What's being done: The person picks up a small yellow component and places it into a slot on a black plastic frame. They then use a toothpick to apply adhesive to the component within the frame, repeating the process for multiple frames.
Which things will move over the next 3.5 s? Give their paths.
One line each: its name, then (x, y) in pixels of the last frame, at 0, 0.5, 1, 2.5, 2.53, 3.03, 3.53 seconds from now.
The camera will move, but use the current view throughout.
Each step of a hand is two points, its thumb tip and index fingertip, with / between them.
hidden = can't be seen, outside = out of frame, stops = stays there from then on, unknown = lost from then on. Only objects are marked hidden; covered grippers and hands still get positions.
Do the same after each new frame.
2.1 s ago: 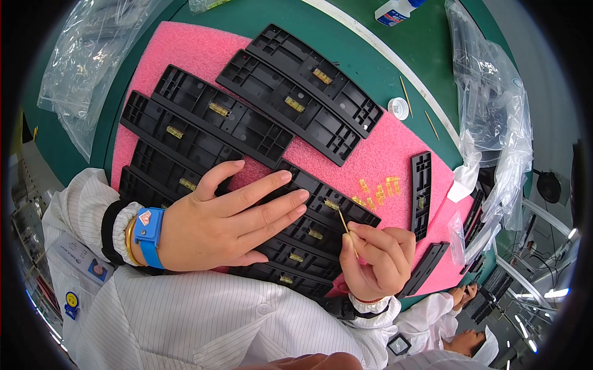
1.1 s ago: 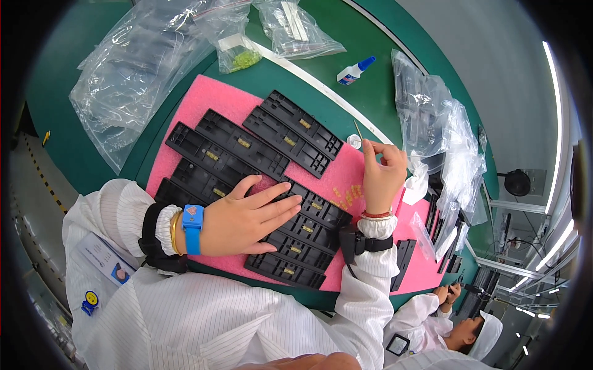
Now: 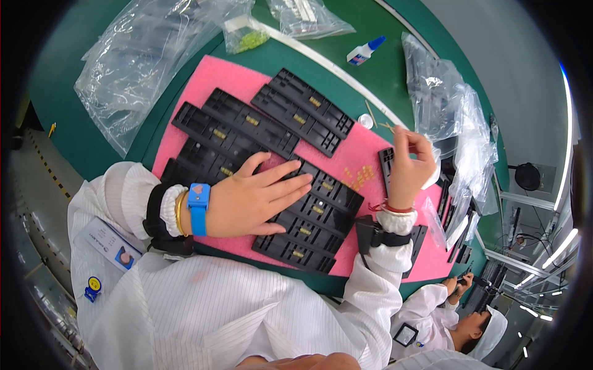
wooden toothpick: (390, 129) (345, 231) (335, 230) stops
right hand: (397, 132)/(398, 138) (344, 232)/(351, 237) (331, 229)/(338, 236) stops

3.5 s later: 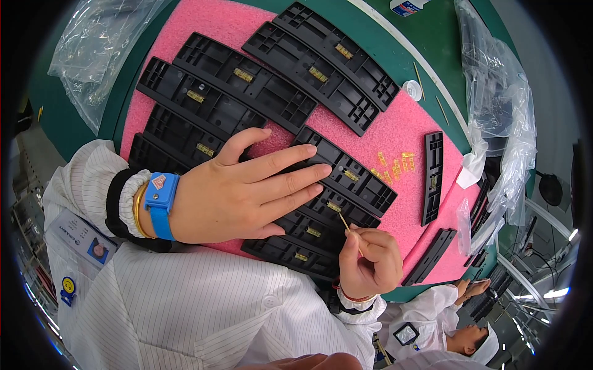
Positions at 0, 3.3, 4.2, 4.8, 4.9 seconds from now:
wooden toothpick: (349, 231) (352, 228) (388, 209) hidden hidden
right hand: (343, 231)/(354, 242) (346, 229)/(356, 239) (363, 167)/(356, 167) (338, 112)/(333, 116) (330, 98)/(326, 103)

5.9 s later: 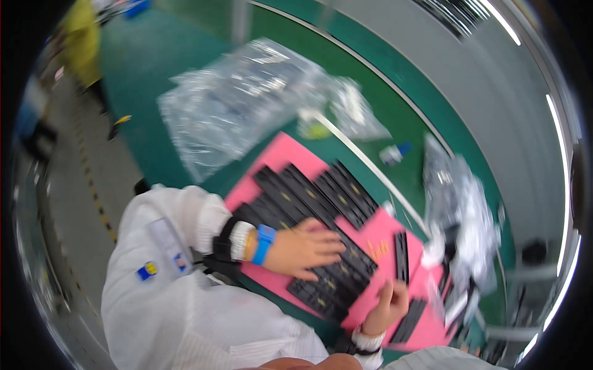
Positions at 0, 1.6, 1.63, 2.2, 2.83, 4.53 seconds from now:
wooden toothpick: hidden (394, 217) (394, 216) (397, 209) (412, 277) (339, 306)
left hand: (311, 281)/(336, 259) (303, 283)/(329, 263) (303, 283)/(330, 263) (293, 270)/(327, 253) (296, 278)/(329, 260) unknown
right hand: (388, 282)/(385, 289) (394, 214)/(397, 217) (394, 214)/(397, 217) (403, 209)/(405, 218) (417, 279)/(415, 285) (334, 306)/(342, 312)

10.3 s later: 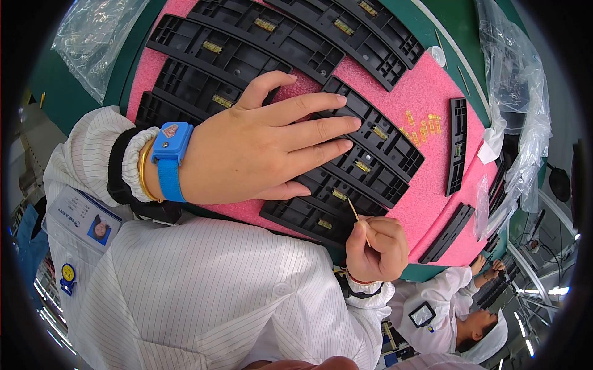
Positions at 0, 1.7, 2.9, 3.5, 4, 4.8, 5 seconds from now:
wooden toothpick: (358, 219) (357, 218) (398, 206) (464, 162) (445, 61) (449, 63) (478, 86)
right hand: (349, 218)/(362, 232) (350, 217)/(364, 232) (400, 212)/(399, 217) (465, 165)/(461, 170) (448, 56)/(453, 67) (453, 59)/(458, 72) (487, 90)/(485, 97)

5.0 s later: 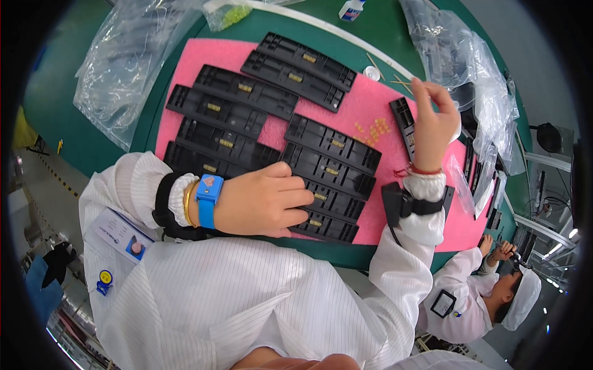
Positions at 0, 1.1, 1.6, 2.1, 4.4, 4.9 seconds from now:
wooden toothpick: (407, 83) (334, 241) stops
right hand: (414, 82)/(417, 89) (331, 241)/(341, 246) stops

